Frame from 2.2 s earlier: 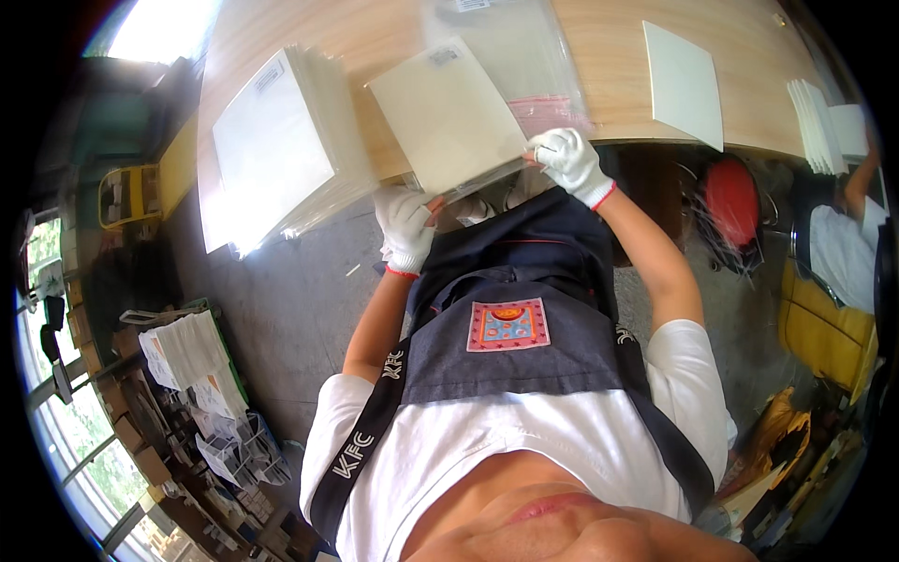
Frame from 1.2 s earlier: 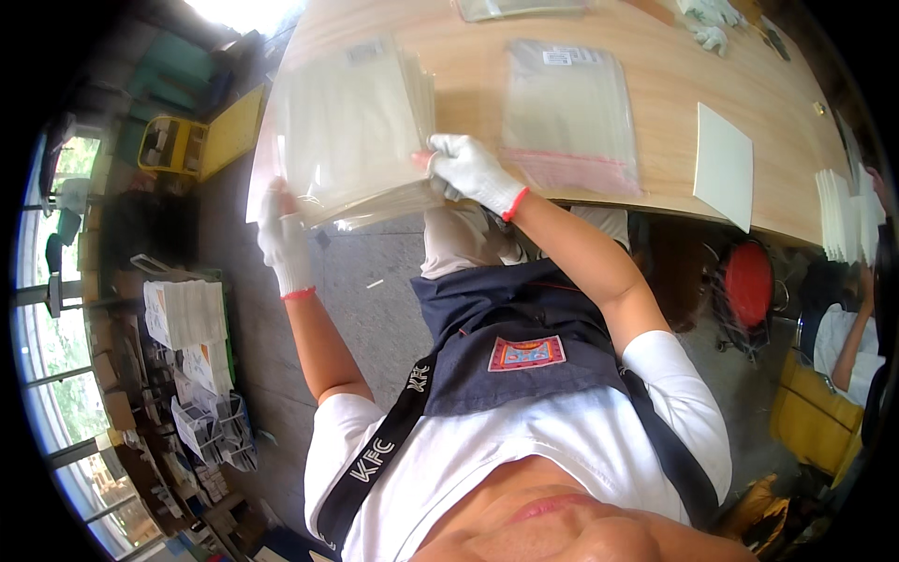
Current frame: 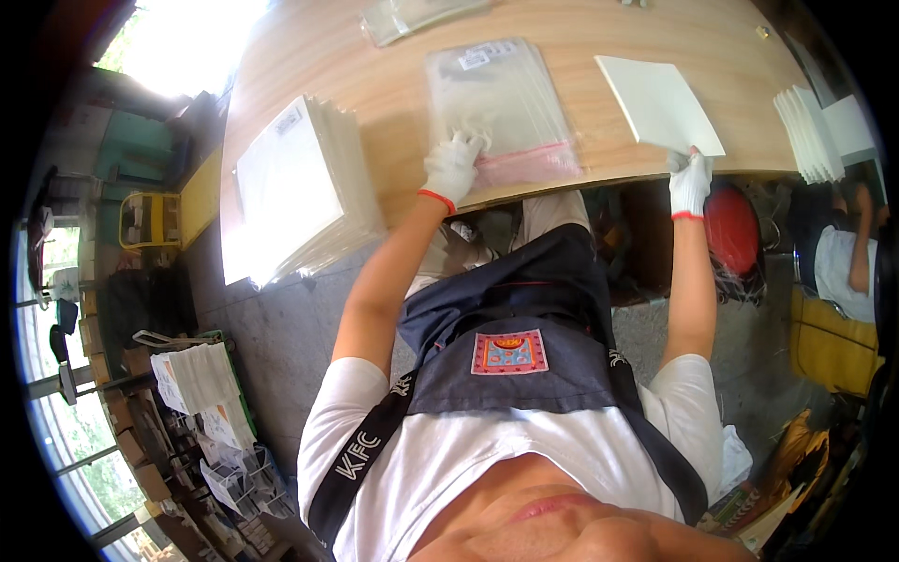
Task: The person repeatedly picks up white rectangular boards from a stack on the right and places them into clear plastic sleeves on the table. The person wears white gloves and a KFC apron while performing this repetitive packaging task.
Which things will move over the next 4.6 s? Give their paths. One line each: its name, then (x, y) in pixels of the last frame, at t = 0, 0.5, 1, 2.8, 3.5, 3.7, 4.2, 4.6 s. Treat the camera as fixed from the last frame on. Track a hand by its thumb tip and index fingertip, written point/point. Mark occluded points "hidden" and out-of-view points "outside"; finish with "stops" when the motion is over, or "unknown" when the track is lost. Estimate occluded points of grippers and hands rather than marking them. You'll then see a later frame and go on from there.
white rectangular board: (660, 104) (545, 201) (543, 185) (480, 153) (473, 173) (468, 173) (283, 187) (283, 180)
clear plastic sleeve: (499, 112) (496, 98) (496, 96) (482, 158) (473, 173) (469, 173) (283, 187) (283, 180)
left hand: (471, 163)/(478, 150) (445, 162)/(454, 148) (462, 166)/(460, 152) (440, 246)/(441, 234) (438, 234)/(436, 230) (436, 230)/(426, 212) (253, 270)/(244, 258) (414, 245)/(400, 222)
right hand: (691, 150)/(691, 144) (615, 226)/(607, 208) (600, 229)/(597, 213) (626, 248)/(627, 232) (561, 191)/(556, 207) (548, 200)/(543, 207) (335, 188)/(348, 197) (581, 166)/(570, 170)

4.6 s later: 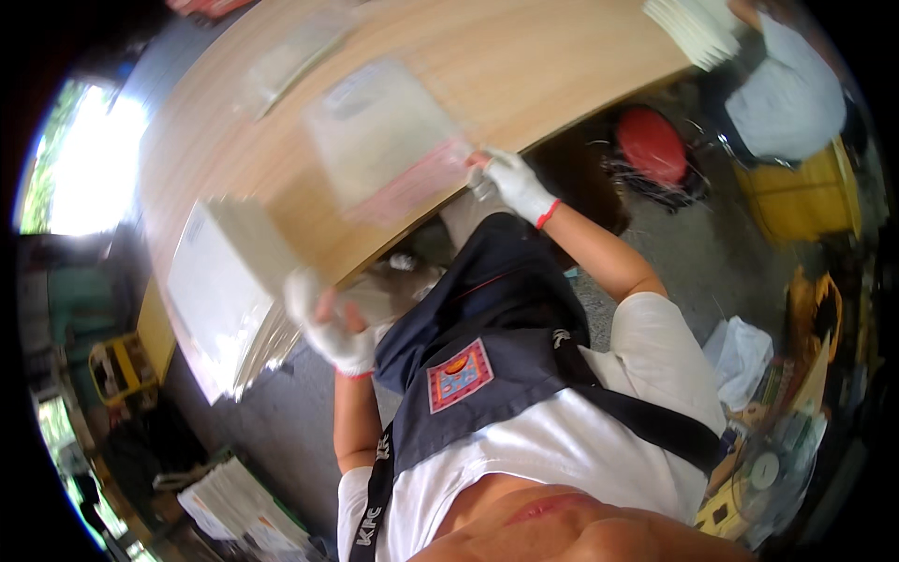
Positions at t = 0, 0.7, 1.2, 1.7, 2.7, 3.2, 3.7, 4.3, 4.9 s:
stack of white boards: (691, 28) (691, 28) (703, 37) (690, 30) (645, 27) (590, 46) (583, 55) (574, 56) (574, 56)
white rectangular board: hidden hidden hidden hidden (648, 26) (591, 39) (586, 45) (592, 62) (475, 217)
left hand: (351, 300)/(328, 285) (588, 126)/(595, 96) (591, 122)/(595, 102) (593, 122)/(596, 103) (594, 132)/(599, 122) (534, 251)/(534, 243) (469, 277)/(471, 271) (386, 214)/(379, 195) (369, 193)/(372, 178)
right hand: (481, 155)/(473, 163) (701, 97)/(696, 96) (698, 82)/(710, 87) (675, 65)/(685, 68) (599, 68)/(601, 68) (566, 116)/(566, 114) (638, 101)/(623, 110) (625, 114)/(614, 121) (556, 202)/(530, 195)

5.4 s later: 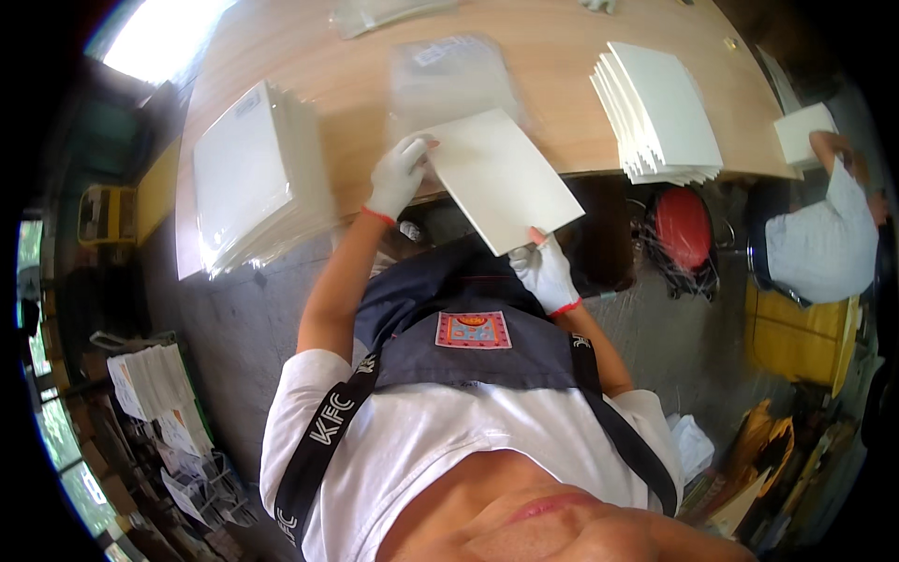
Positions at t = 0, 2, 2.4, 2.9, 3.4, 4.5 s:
white rectangular board: (501, 177) (446, 140) (443, 138) (435, 162) (250, 153) (241, 171)
clear plastic sleeve: (449, 96) (449, 146) (444, 142) (435, 162) (250, 153) (241, 171)
left hand: (416, 161)/(428, 143) (406, 228)/(410, 226) (423, 219)/(421, 216) (394, 219)/(395, 214) (211, 251)/(203, 228) (433, 167)/(436, 148)
right hand: (535, 227)/(524, 226) (594, 232)/(597, 233) (517, 191)/(513, 182) (514, 187)/(511, 198) (346, 168)/(351, 183) (675, 164)/(671, 166)

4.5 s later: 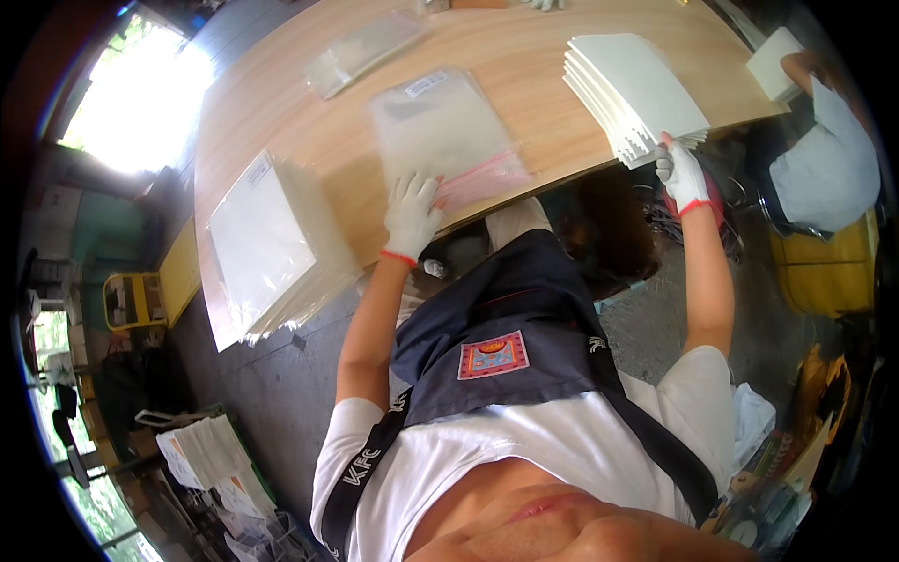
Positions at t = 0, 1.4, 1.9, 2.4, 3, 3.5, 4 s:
white rectangular board: (642, 86) (500, 189) (485, 191) (449, 162) (448, 169) (449, 172) (451, 178)
clear plastic sleeve: (447, 140) (435, 133) (446, 159) (453, 166) (453, 173) (454, 177) (454, 183)
left hand: (438, 202)/(437, 184) (423, 199)/(428, 178) (461, 225)/(466, 221) (445, 246)/(450, 247) (433, 254)/(443, 259) (429, 259)/(438, 262) (416, 271)/(414, 262)
right hand: (663, 137)/(660, 140) (554, 222)/(546, 217) (534, 223)/(525, 220) (487, 237)/(476, 237) (535, 204)/(536, 205) (446, 261)/(445, 251) (615, 249)/(619, 247)

